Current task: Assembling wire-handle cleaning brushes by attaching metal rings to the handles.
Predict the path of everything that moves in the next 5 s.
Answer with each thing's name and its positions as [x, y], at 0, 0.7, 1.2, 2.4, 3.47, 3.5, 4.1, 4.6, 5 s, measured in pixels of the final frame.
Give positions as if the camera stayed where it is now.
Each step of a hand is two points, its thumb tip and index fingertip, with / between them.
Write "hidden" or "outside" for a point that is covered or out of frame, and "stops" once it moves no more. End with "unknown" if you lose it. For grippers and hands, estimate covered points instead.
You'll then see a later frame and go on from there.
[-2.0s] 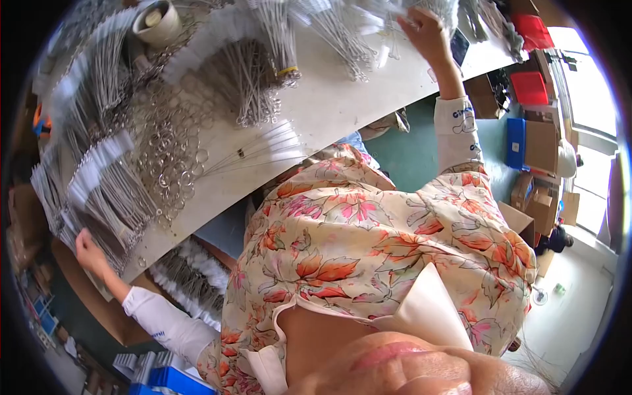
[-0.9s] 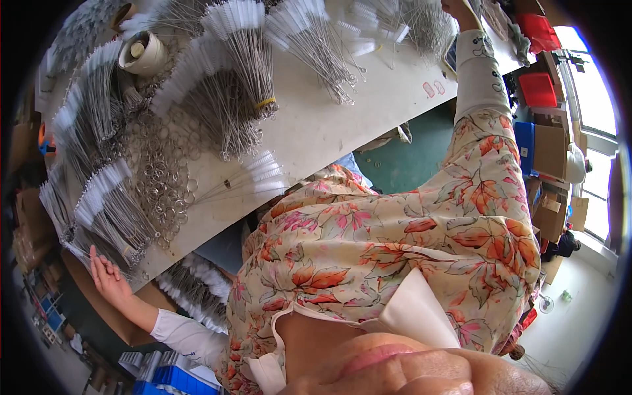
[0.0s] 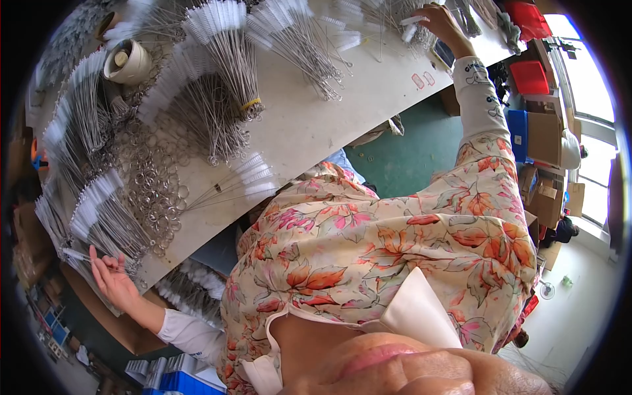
fan of wire brushes on a metal ring: [233, 186] [233, 186] [233, 186] [252, 186] [198, 201] [197, 201] [195, 203] [196, 212] [195, 216]
bunch of small white wire brushes: [83, 257] [93, 244] [130, 188] [204, 227] [191, 232] [189, 233] [183, 239] [149, 256] [153, 258]
left hand: [95, 261]/[92, 248] [106, 249]/[112, 231] [172, 188]/[166, 168] [195, 237]/[182, 231] [160, 238]/[155, 229] [161, 239]/[156, 232] [161, 246]/[150, 236] [142, 254]/[121, 252] [140, 257]/[123, 250]
right hand: [422, 22]/[418, 17] [286, 45]/[290, 40] [199, 86]/[182, 84] [193, 232]/[203, 234] [190, 234]/[187, 228] [190, 236]/[189, 230] [182, 240]/[188, 238] [140, 252]/[141, 246] [146, 251]/[148, 246]

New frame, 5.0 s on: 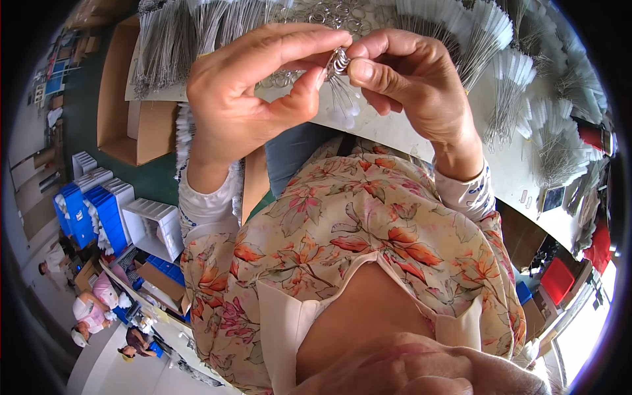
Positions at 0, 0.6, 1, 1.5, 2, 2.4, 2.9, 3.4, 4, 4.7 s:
fan of wire brushes on a metal ring: [339, 97] [362, 82] [347, 96] [317, 74] [238, 116] [246, 94] [217, 151] hidden hidden hidden
bunch of small white wire brushes: [340, 79] [362, 74] [362, 84] [322, 72] [233, 119] [231, 109] [215, 152] hidden hidden hidden
left hand: [315, 59]/[334, 31] [339, 55]/[358, 27] [330, 51]/[345, 28] [303, 49]/[304, 45] [197, 69]/[221, 62] [193, 80]/[205, 63] [220, 162]/[220, 153] [227, 135]/[237, 114] outside outside
right hand: [352, 65]/[342, 64] [372, 70]/[367, 63] [369, 73]/[358, 70] [341, 64]/[328, 59] [245, 95]/[239, 83] [227, 81]/[222, 73] [301, 100]/[301, 104] [318, 74]/[319, 77] outside unknown

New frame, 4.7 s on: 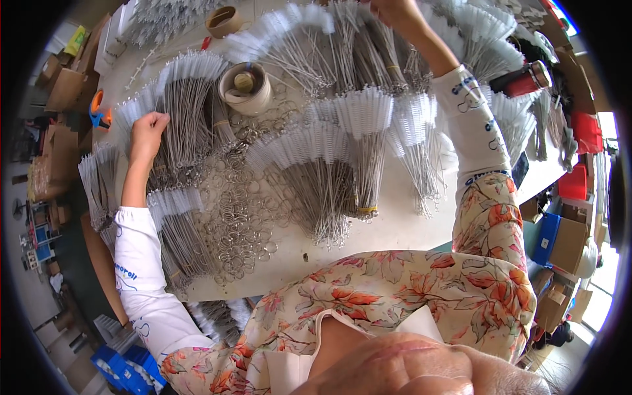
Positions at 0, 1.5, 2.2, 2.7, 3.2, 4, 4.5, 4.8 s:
bunch of long white wire brushes: hidden [124, 206] [188, 197] [305, 168] [395, 206] [448, 191] [335, 253] [359, 241]
metal split ring: hidden hidden hidden hidden hidden [279, 211] [285, 240] [281, 258]
left hand: [168, 116]/[167, 120] [144, 239]/[155, 216] [201, 232]/[218, 223] [317, 221]/[312, 210] [341, 262]/[342, 256] [278, 240]/[274, 235] [261, 281]/[270, 272] [273, 306]/[263, 299]
right hand: outside/[369, 6] [445, 21]/[446, 24] [477, 4]/[478, 6] [339, 233]/[315, 204] [380, 233]/[382, 226] [380, 223]/[384, 218] [292, 297]/[285, 291] [300, 301]/[289, 305]

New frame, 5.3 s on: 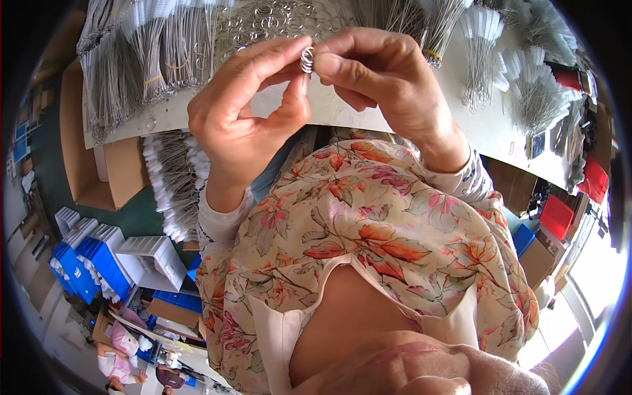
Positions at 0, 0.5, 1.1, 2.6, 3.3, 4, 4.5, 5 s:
bunch of long white wire brushes: [312, 65] [311, 83] [384, 95] [360, 102] stops
metal split ring: [307, 55] [304, 68] [306, 96] [285, 98] [285, 98] [285, 98] [285, 98] hidden
bunch of small white wire brushes: hidden hidden hidden [109, 58] [94, 58] [146, 7] outside [382, 74]
left hand: [299, 72]/[299, 38] [294, 75]/[303, 44] [264, 52]/[268, 44] [117, 67]/[115, 67] [103, 69]/[106, 70] [151, 30]/[171, 23] [325, 18]/outside [394, 50]/[406, 36]
right hand: [324, 66]/[308, 68] [319, 88]/[315, 82] [321, 100]/[319, 97] [522, 84]/[521, 79] [543, 87]/[542, 87] [482, 56]/[485, 58] [510, 18]/outside [413, 0]/outside

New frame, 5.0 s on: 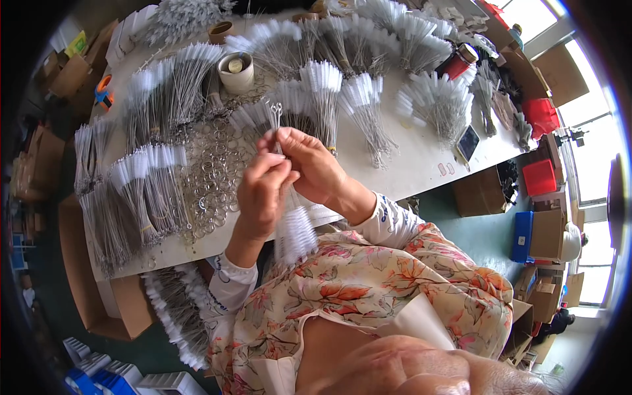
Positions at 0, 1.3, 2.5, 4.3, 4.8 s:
bunch of long white wire brushes: [314, 213] [314, 213] [223, 208] [139, 313] [196, 304]
metal split ring: hidden [234, 230] [213, 194] [128, 306] hidden
bunch of small white wire brushes: [288, 193] [411, 179] [224, 204] [139, 304] [196, 303]
left hand: [290, 171]/[289, 160] [243, 229]/[236, 224] [212, 203]/[202, 183] [123, 306]/[129, 298] [201, 315]/[202, 312]
right hand: [286, 130]/[268, 136] [363, 185]/[364, 186] [223, 195]/[220, 196] [217, 250]/[210, 248] [240, 254]/[237, 253]

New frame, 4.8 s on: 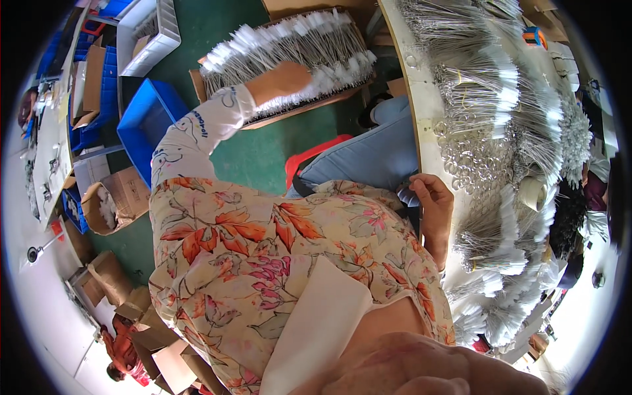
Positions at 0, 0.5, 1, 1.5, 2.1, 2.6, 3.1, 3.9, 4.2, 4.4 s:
bunch of long white wire brushes: hidden hidden hidden hidden [569, 54] [577, 116] [549, 111] [569, 190] [535, 235] [466, 267]
left hand: [299, 84]/[299, 83] [429, 139]/[436, 135] [540, 88]/[534, 83] [542, 114]/[538, 110] [557, 69]/[552, 63] [571, 115]/[562, 113] [542, 114]/[532, 122] [542, 216]/[545, 214] [534, 242]/[538, 241] [483, 262]/[493, 269]
right hand: [415, 183]/[413, 178] [446, 195]/[445, 189] [511, 280]/[514, 274] [547, 219]/[544, 218] [564, 272]/[563, 267] [523, 277]/[522, 279] [534, 256]/[535, 258] [571, 274]/[571, 262] [535, 272]/[543, 260] [508, 271]/[508, 259]

